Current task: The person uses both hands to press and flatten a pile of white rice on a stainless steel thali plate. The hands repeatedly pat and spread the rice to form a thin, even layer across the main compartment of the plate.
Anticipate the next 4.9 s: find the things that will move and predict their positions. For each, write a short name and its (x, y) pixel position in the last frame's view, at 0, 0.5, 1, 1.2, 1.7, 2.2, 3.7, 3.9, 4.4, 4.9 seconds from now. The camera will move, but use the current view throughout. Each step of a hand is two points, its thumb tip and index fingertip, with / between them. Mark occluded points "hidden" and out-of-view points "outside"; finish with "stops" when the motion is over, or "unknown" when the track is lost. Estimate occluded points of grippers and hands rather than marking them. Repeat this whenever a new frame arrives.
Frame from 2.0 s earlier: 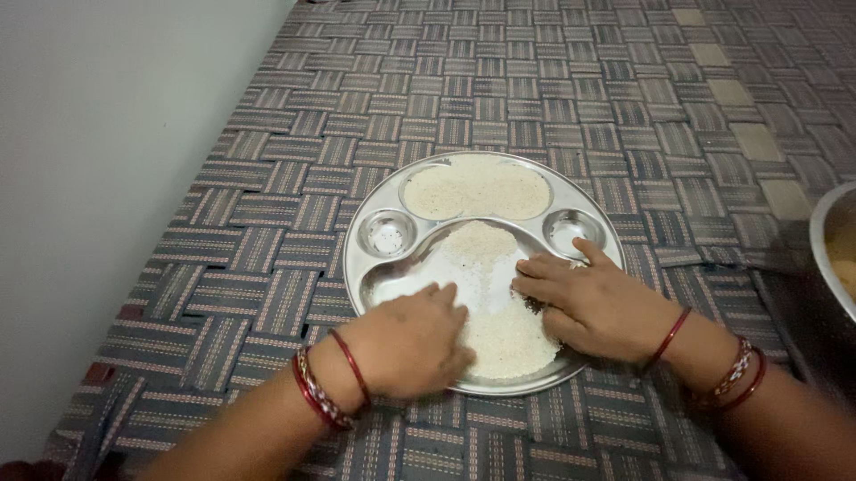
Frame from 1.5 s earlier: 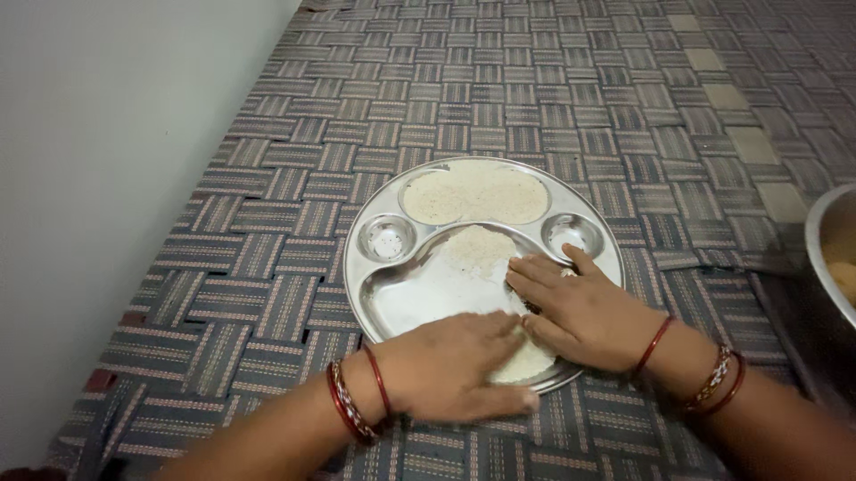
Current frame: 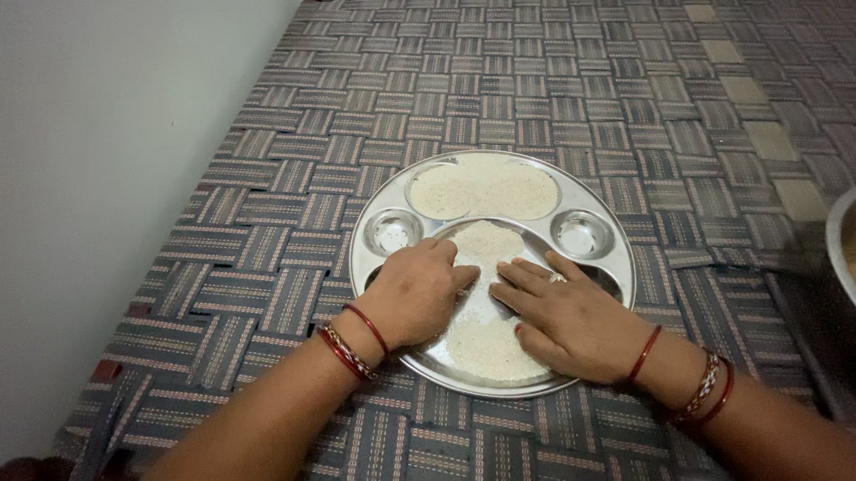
left hand: (458, 290)/(472, 279) (449, 286)/(459, 281) (447, 287)/(452, 283) (449, 286)/(454, 287) (470, 277)/(463, 280) (429, 248)/(422, 241) (466, 312)/(487, 286) (473, 292)/(484, 259) (453, 278)/(464, 258) (507, 370)/(478, 294)
right hand: (525, 328)/(497, 286) (512, 328)/(487, 283) (509, 326)/(487, 287) (511, 327)/(487, 297) (510, 327)/(486, 294) (520, 321)/(498, 283) (530, 327)/(515, 278) (530, 361)/(491, 329) (529, 324)/(504, 267) (546, 331)/(518, 280)

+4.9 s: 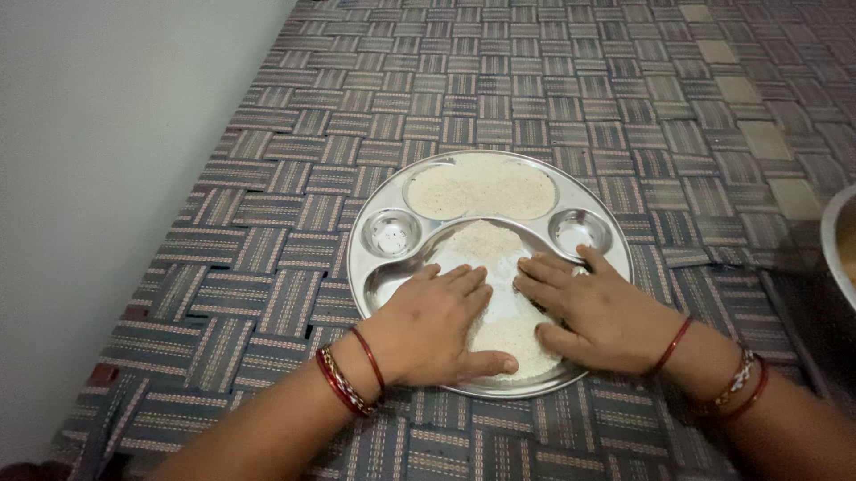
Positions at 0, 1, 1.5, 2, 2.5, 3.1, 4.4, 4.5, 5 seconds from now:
pile of white rice: (506, 337) (495, 342) (499, 344) (511, 344) (496, 346) (503, 343) (524, 354) (512, 346) (507, 340)
left hand: (508, 371)/(478, 294) (473, 298)/(470, 255) (457, 302)/(470, 281) (469, 334)/(497, 300) (442, 287)/(447, 277) (471, 332)/(476, 317) (520, 393)/(516, 347) (494, 345)/(490, 304) (472, 313)/(483, 286)
right hand: (547, 331)/(518, 280) (541, 325)/(512, 275) (555, 305)/(515, 267) (555, 306)/(519, 267) (552, 327)/(510, 298) (550, 314)/(518, 281) (534, 317)/(514, 272) (539, 317)/(508, 271) (549, 303)/(512, 268)

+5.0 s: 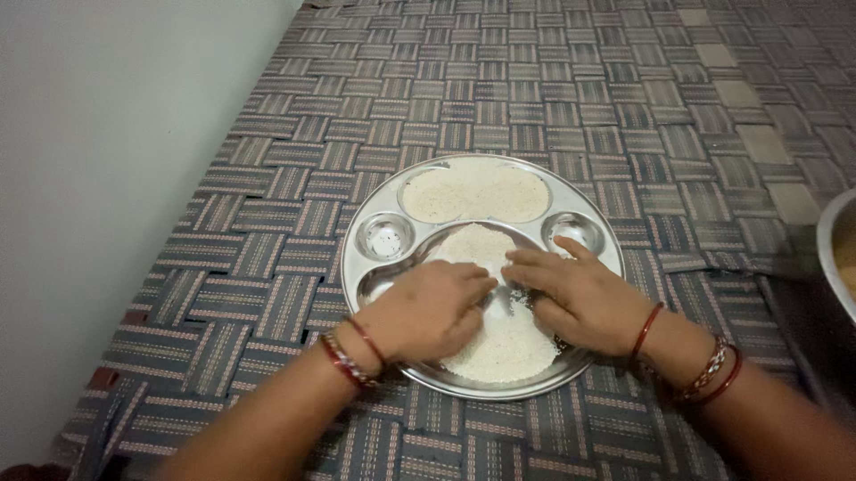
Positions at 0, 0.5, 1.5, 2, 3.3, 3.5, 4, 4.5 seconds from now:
left hand: (468, 316)/(479, 289) (454, 313)/(469, 275) (504, 424)/(483, 295) (463, 408)/(432, 313) (435, 284)/(448, 262) (436, 294)/(451, 277) (440, 296)/(456, 271) (448, 297)/(459, 284)
right hand: (543, 305)/(507, 270) (543, 307)/(506, 275) (520, 317)/(503, 266) (540, 333)/(501, 287) (546, 327)/(506, 284) (541, 327)/(502, 281) (543, 333)/(500, 293) (534, 337)/(495, 294)

